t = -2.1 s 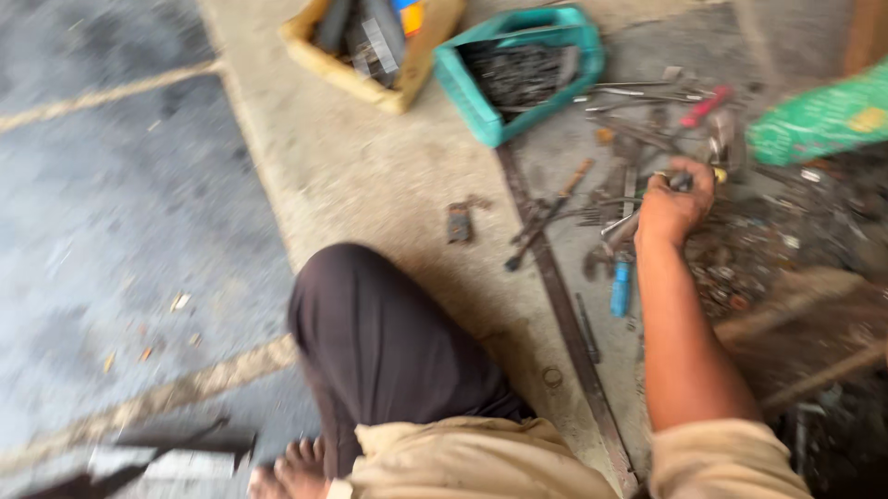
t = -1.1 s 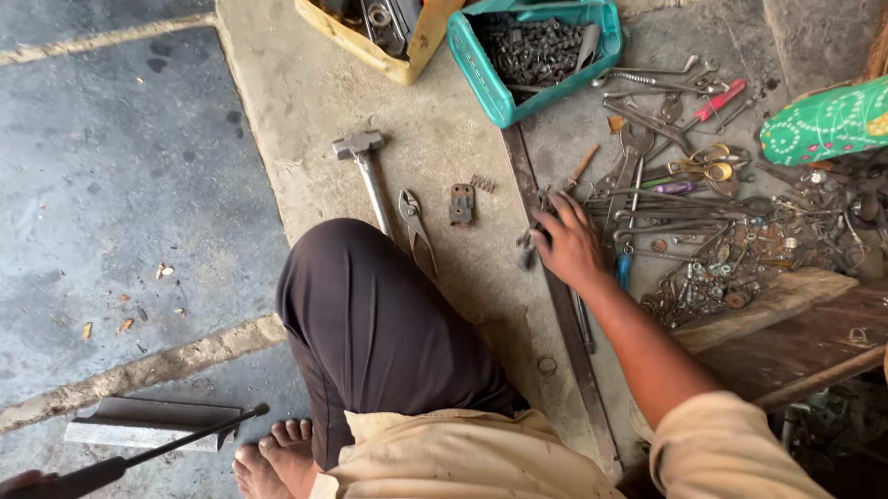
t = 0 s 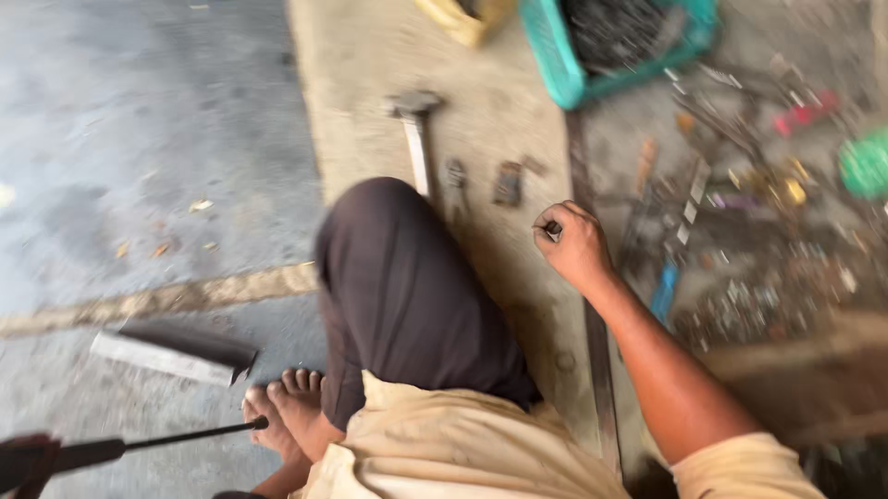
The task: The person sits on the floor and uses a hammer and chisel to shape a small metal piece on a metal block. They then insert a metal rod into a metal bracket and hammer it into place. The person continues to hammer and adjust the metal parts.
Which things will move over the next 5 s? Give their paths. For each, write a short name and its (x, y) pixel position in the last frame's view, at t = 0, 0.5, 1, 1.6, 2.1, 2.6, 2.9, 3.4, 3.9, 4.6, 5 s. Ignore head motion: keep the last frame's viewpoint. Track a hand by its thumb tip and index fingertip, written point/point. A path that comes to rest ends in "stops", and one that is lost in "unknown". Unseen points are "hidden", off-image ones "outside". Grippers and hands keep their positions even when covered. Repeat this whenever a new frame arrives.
steel hammer: (416, 141) (416, 141) (416, 141) (416, 141) (416, 141) (416, 141) (416, 141) (392, 93) (206, 342) (232, 329) (227, 273)
black metal rod with bracket end: (111, 449) outside outside (216, 382) (201, 408) (210, 406) (216, 398) (197, 395) (202, 401) (196, 403) (204, 397)
left hand: (193, 401)/(210, 394) outside outside/(44, 496) (194, 388)/(197, 377) (202, 389)/(195, 380) (210, 385)/(205, 380) (222, 379)/(209, 377) (216, 368)/(204, 374) (206, 374)/(203, 374) (194, 376)/(197, 375) (201, 374)/(204, 375)
right hand: (535, 229)/(542, 224) (474, 113)/(477, 111) (282, 171)/(275, 154) (177, 317)/(174, 313) (204, 298)/(192, 286) (386, 137)/(391, 109) (443, 133)/(451, 110) (376, 142)/(388, 121) (203, 360)/(193, 346) (243, 343)/(226, 325) (203, 285)/(224, 296)

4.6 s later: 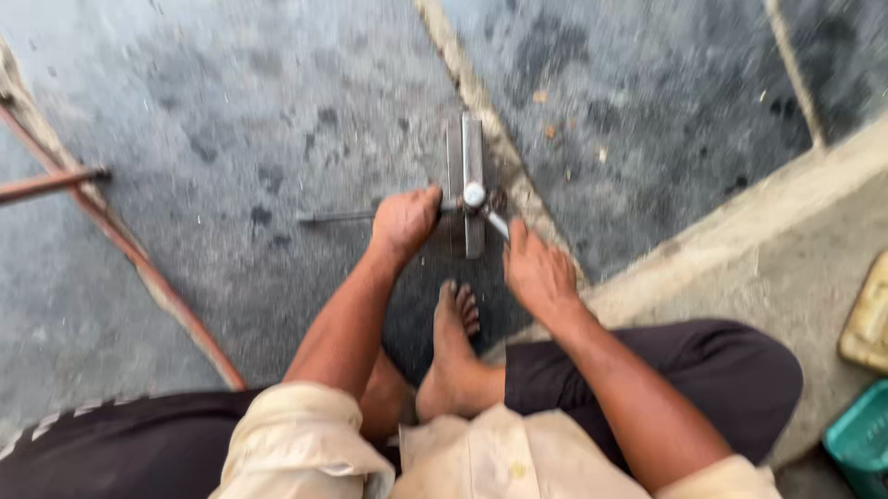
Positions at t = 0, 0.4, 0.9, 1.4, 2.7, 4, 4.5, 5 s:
steel hammer: (497, 222) (590, 220) (550, 229) (534, 232) (534, 238) (750, 207) (643, 189) (558, 210)
left hand: (433, 200)/(431, 200) (430, 202)/(427, 204) (423, 204)/(423, 204) (431, 204)/(430, 205) (436, 226)/(423, 222) (433, 209)/(427, 207) (427, 202)/(422, 205) (426, 197)/(425, 198)
right hand: (505, 248)/(519, 226) (591, 215)/(575, 231) (542, 238)/(542, 237) (524, 236)/(531, 246) (516, 244)/(525, 249) (735, 222)/(768, 195) (624, 196)/(616, 218) (541, 221)/(549, 225)

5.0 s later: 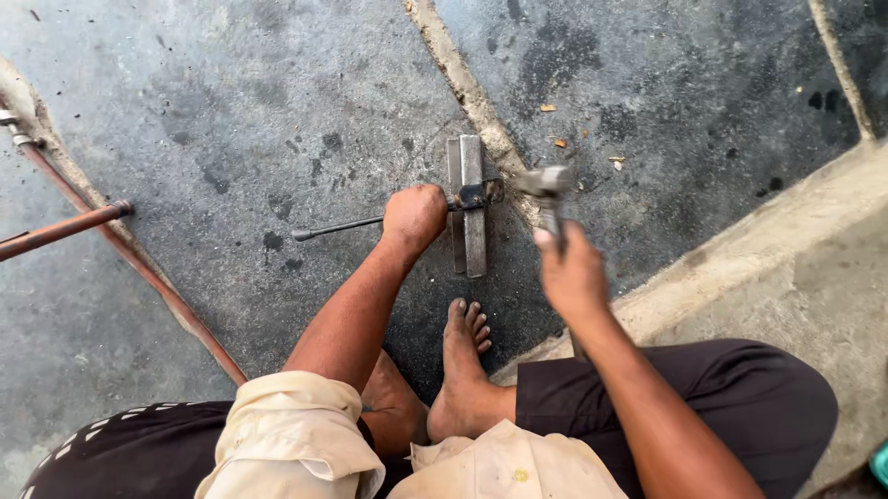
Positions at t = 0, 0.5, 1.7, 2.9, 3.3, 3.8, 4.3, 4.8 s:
steel hammer: (554, 225) (527, 214) (562, 245) (562, 245) (557, 231) (534, 231) (517, 220) (530, 226)
left hand: (431, 205)/(430, 206) (432, 207)/(431, 208) (434, 218)/(428, 203) (441, 216)/(443, 208) stops
right hand: (542, 232)/(552, 234) (522, 225)/(536, 224) (444, 268)/(445, 261) (480, 204)/(487, 200) (540, 211)/(558, 202) (529, 234)/(541, 233) (518, 225)/(531, 223) (523, 226)/(536, 229)

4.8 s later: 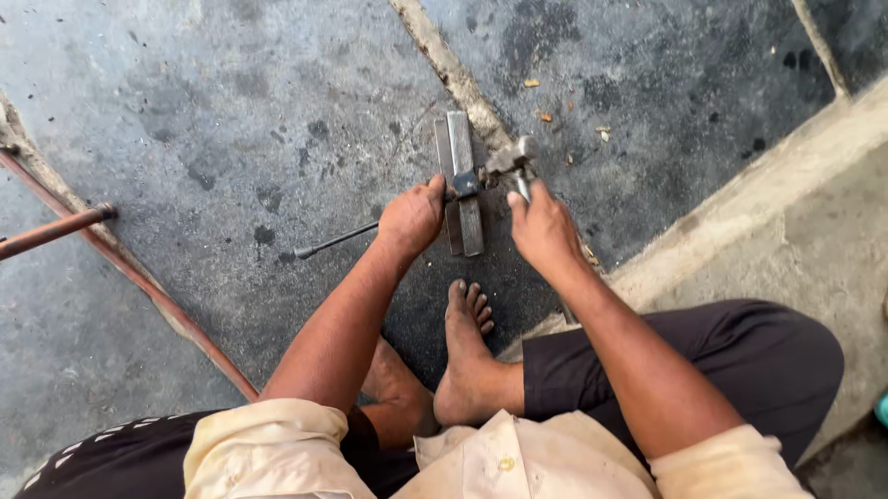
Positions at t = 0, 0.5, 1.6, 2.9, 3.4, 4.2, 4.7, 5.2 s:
steel hammer: (524, 194) (524, 204) (503, 184) (538, 188) (537, 178) (489, 177) (539, 215) (543, 236)
black metal rod with bracket end: (405, 212) (399, 212) (401, 215) (400, 214) (399, 214) (400, 213) (400, 218) (488, 203)
left hand: (435, 197)/(433, 191) (433, 198)/(433, 192) (435, 197)/(437, 192) (437, 196)/(437, 192) (432, 194)/(433, 194) (433, 192)/(434, 188) (436, 189)/(434, 188) (475, 146)/(500, 138)
right hand: (517, 201)/(529, 203) (512, 205)/(526, 203) (497, 194)/(519, 195) (523, 202)/(541, 180) (526, 198)/(537, 181) (495, 200)/(511, 191) (521, 201)/(522, 201) (491, 233)/(482, 219)

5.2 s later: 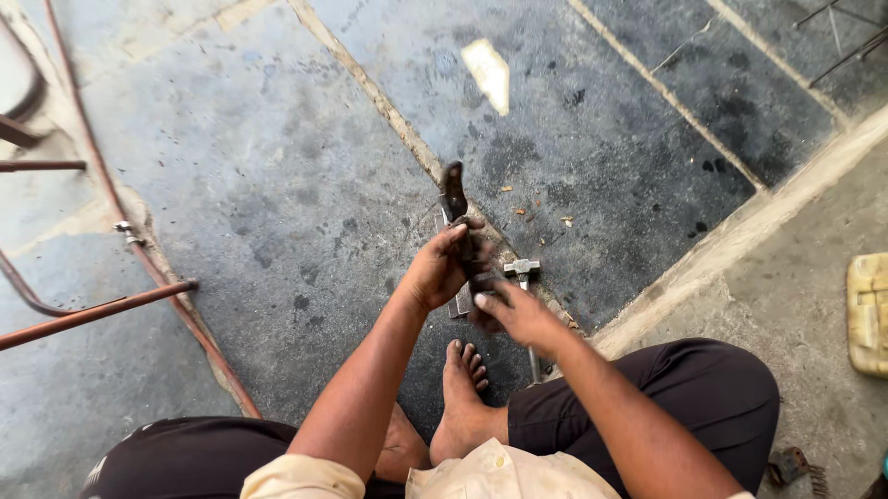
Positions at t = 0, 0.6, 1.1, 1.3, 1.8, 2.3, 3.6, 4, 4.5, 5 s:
black metal rod with bracket end: (475, 270) (511, 348) (499, 387) (495, 363) (477, 344) (498, 316) (474, 314) (571, 282) (825, 455) outside
left hand: (459, 226)/(480, 222) (423, 286)/(413, 288) (436, 383)/(409, 381) (418, 310)/(407, 338) (415, 253)/(398, 280) (391, 252)/(391, 256) (428, 232)/(429, 215) (459, 227)/(462, 208) (458, 271)/(462, 270) (423, 258)/(415, 257)
right hand: (479, 295)/(474, 288) (527, 337)/(530, 324) (508, 374)/(518, 357) (503, 353)/(517, 345) (491, 336)/(506, 338) (510, 317)/(526, 307) (481, 355)/(485, 337) (558, 321)/(557, 304) (758, 450)/(786, 451) (846, 495)/(863, 486)

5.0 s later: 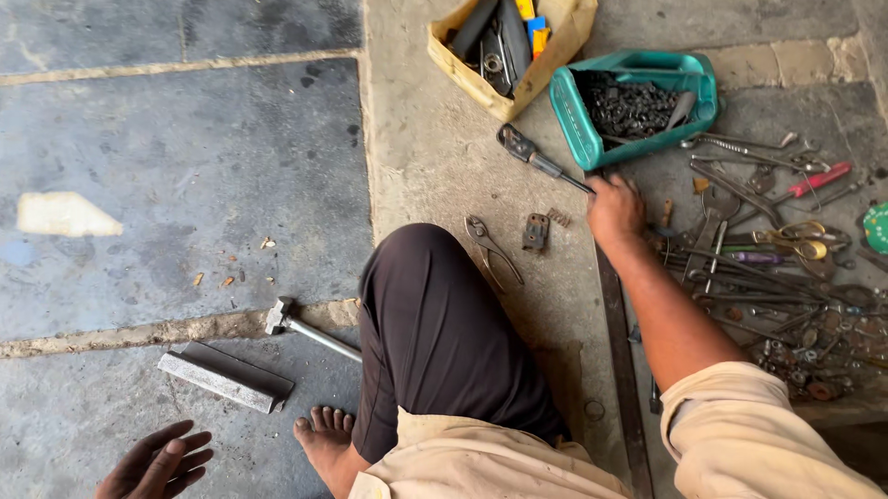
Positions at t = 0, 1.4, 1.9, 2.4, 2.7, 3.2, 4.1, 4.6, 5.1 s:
rusty-tipped metal rod: (663, 229) (697, 256) (596, 305) (472, 341) (454, 315) (460, 345) (457, 359) (374, 401) (360, 406)
small coil spring: (559, 218) (559, 218) (559, 218) (559, 218) (549, 240) (500, 270) (465, 301) (454, 316) (427, 334)
right hand: (589, 195)/(589, 180) (654, 281)/(672, 273) (496, 318)/(502, 303) (533, 282)/(535, 265) (542, 258)/(555, 221) (496, 292)/(506, 258) (458, 324)/(467, 288) (463, 322)/(455, 306) (445, 330)/(436, 306)

